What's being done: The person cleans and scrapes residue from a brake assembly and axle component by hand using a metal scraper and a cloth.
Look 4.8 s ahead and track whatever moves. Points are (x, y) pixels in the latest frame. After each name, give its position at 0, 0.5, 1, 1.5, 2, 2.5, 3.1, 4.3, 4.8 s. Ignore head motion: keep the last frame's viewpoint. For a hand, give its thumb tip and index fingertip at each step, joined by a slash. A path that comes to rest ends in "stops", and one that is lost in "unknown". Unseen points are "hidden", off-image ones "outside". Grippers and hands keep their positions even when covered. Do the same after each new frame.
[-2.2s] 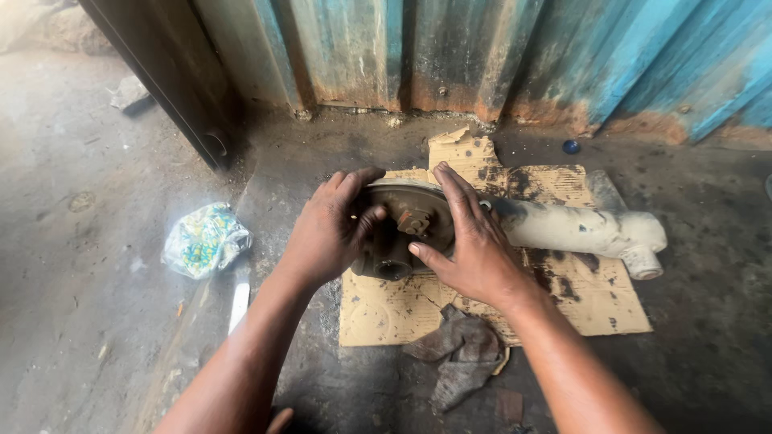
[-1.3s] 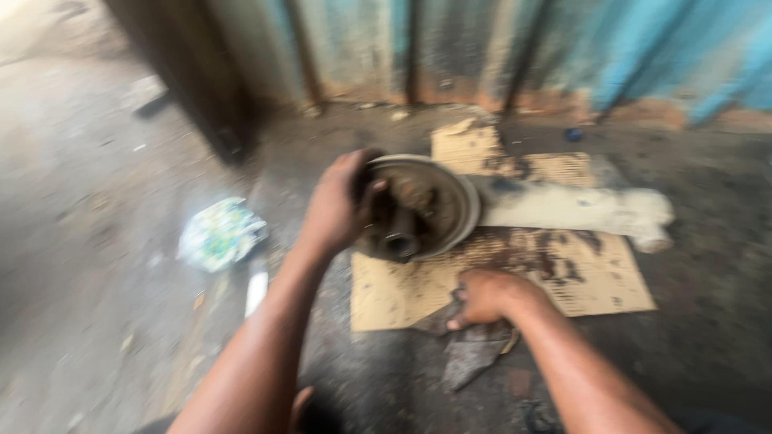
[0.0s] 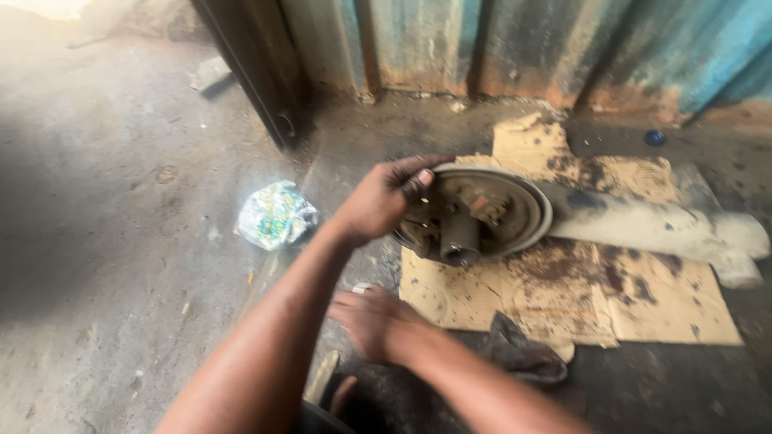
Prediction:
brake backing plate with beige axle arm: (564, 217) (563, 217) (562, 221) (557, 214) (554, 216) (554, 220) (556, 218) (547, 203) (543, 207)
flat metal scraper blade: (361, 289) (417, 261) (480, 229) (489, 230) (489, 237) (484, 243) (512, 261) hidden (456, 233)
right hand: (353, 332)/(342, 319) (379, 314)/(373, 293) (509, 246)/(508, 235) (525, 251)/(521, 246) (523, 265)/(517, 239) (513, 266)/(511, 261) (547, 282)/(550, 257) (525, 231)/(492, 226) (517, 239)/(504, 233)

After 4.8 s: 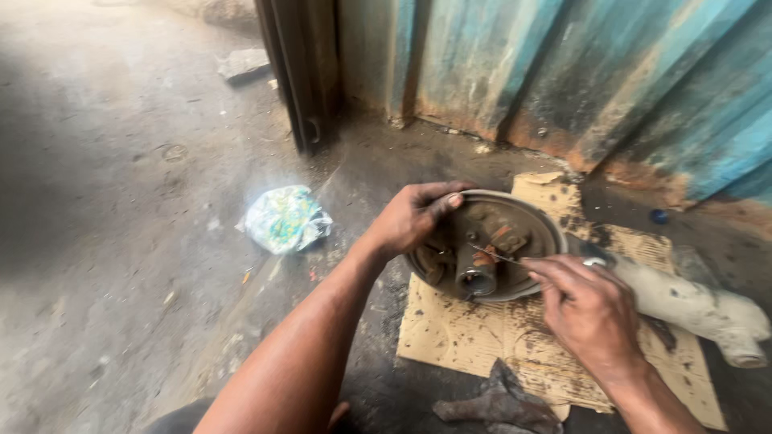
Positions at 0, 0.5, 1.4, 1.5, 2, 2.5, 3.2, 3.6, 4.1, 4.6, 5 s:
brake backing plate with beige axle arm: (574, 248) (585, 259) (580, 262) (580, 264) (579, 260) (583, 257) (580, 260) (580, 260) (557, 232) (575, 249) (555, 232)
flat metal scraper blade: (507, 259) (512, 264) (500, 270) (514, 269) (504, 282) (506, 305) (539, 293) (483, 290) (525, 256) (490, 250) (515, 252)
right hand: (540, 274)/(529, 266) (541, 287)/(534, 278) (519, 298)/(520, 286) (523, 289)/(527, 278) (503, 312)/(510, 294) (504, 333)/(524, 305) (562, 327)/(572, 299) (512, 297)/(510, 286) (533, 274)/(529, 263) (518, 268)/(516, 257) (541, 267)/(531, 257)

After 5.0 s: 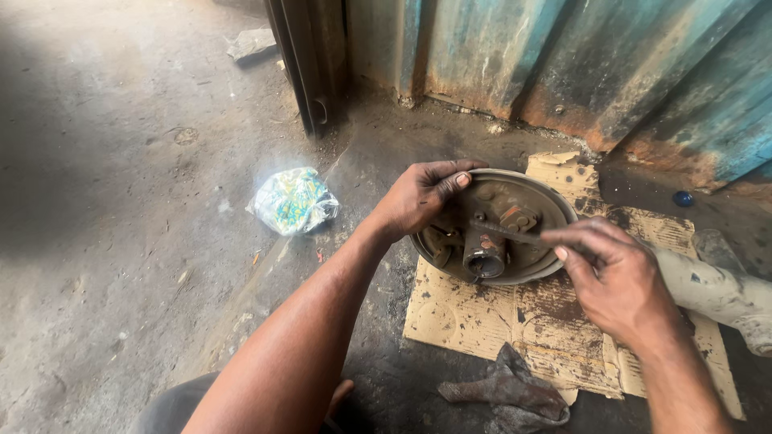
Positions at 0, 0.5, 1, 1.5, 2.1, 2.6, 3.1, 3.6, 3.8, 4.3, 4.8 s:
brake backing plate with beige axle arm: (567, 217) (543, 197) (494, 185) (594, 246) (588, 249) (595, 254) (592, 249) (594, 249) (594, 251) (590, 249) (591, 245)
flat metal scraper blade: (525, 237) (561, 211) (517, 184) (483, 256) (524, 279) (556, 297) (540, 261) (522, 258) (512, 239) (521, 240) (506, 257)
right hand: (552, 253)/(541, 243) (537, 242)/(499, 242) (536, 230)/(487, 229) (550, 262)/(512, 245) (607, 313)/(581, 276) (603, 329)/(596, 301) (579, 296)/(575, 277) (542, 276)/(538, 262) (533, 271)/(534, 269) (530, 265)/(524, 283) (514, 281)/(502, 294)

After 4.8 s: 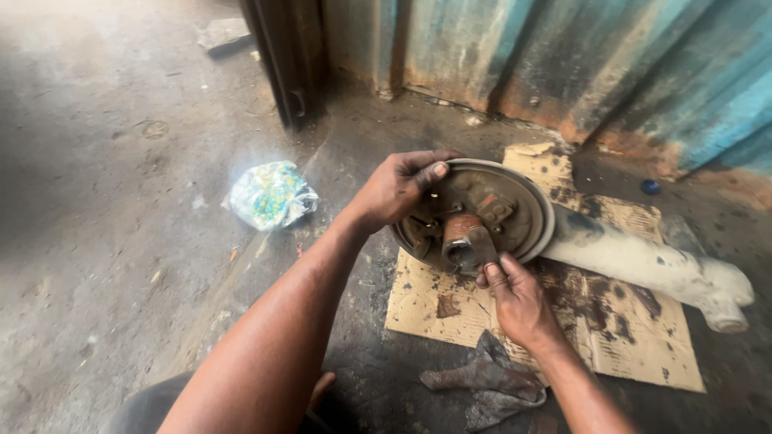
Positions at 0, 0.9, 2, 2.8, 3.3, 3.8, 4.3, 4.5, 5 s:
brake backing plate with beige axle arm: (563, 235) (563, 235) (546, 217) (557, 224) (613, 253) (646, 197) (447, 151) (406, 146) (415, 181)
flat metal scraper blade: (484, 250) (496, 278) (561, 204) (575, 228) (692, 312) (647, 217) (569, 49) (614, 186) (536, 283)
left hand: (447, 173)/(458, 162) (442, 166)/(430, 179) (448, 215)/(424, 188) (467, 200)/(443, 199) (546, 229)/(490, 231) (531, 258)/(495, 235) (457, 100)/outside (383, 60)/outside (424, 106)/(404, 59)
right hand: (492, 273)/(481, 286) (513, 307)/(511, 307) (532, 244)/(550, 249) (534, 269)/(548, 268) (690, 273)/(657, 272) outside (459, 156)/(505, 46) (637, 191)/(587, 211) (574, 304)/(556, 275)

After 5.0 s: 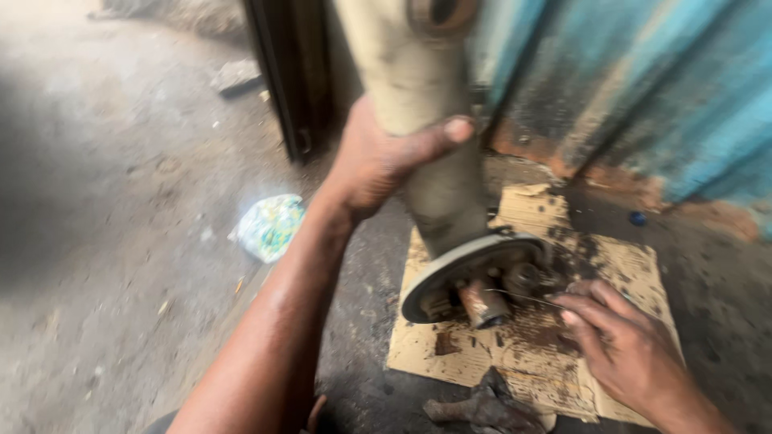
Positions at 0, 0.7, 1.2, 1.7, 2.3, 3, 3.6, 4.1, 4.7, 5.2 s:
brake backing plate with beige axle arm: (444, 199) (492, 202) (473, 208) (474, 222) (476, 220) (469, 206) (473, 214) (471, 210) (476, 212) (478, 218)
flat metal scraper blade: (537, 300) (529, 299) (540, 288) (535, 289) (525, 299) (526, 304) (533, 299) (524, 304) (581, 323) (571, 330)
left hand: (460, 139)/(440, 99) (526, 121)/(481, 59) (502, 142)/(459, 55) (514, 156)/(469, 73) (511, 153)/(471, 70) (497, 135)/(448, 62) (507, 146)/(469, 68) (498, 135)/(458, 63) (506, 138)/(461, 64) (502, 141)/(458, 64)
right hand: (570, 321)/(555, 294) (577, 311)/(559, 297) (578, 319)/(560, 303) (545, 316)/(556, 307) (526, 316)/(539, 311) (551, 329)/(539, 300) (556, 323)/(550, 290) (563, 350)/(554, 310) (560, 345)/(538, 305) (552, 331)/(539, 298)

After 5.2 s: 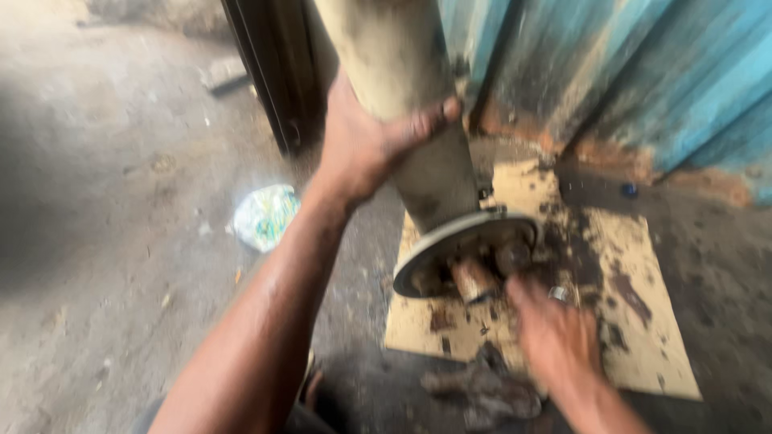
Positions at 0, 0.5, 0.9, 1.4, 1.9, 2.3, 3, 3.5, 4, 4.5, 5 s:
brake backing plate with beige axle arm: (439, 187) (427, 176) (431, 180) (399, 176) (375, 183) (374, 183) (368, 181) (367, 174) (375, 174) stops
flat metal scraper blade: (557, 293) (496, 262) (502, 291) (480, 262) (471, 265) (463, 291) (490, 301) (454, 324) (477, 247) (494, 261) (474, 254)
left hand: (446, 107)/(401, 41) (437, 107)/(400, 51) (436, 96)/(392, 43) (357, 94)/(338, 65) (289, 112)/(297, 94) (296, 103)/(290, 85) (303, 99)/(268, 78) (309, 99)/(277, 75) (314, 101)/(288, 70) (313, 99)/(286, 71) (322, 100)/(294, 69)
right hand: (539, 297)/(524, 267) (535, 299)/(524, 276) (536, 303)/(523, 276) (484, 306)/(488, 292) (473, 299)/(469, 299) (450, 313)/(448, 306) (492, 319)/(483, 320) (477, 329)/(467, 334) (498, 280)/(496, 273) (511, 303)/(516, 287) (493, 289)/(492, 276)

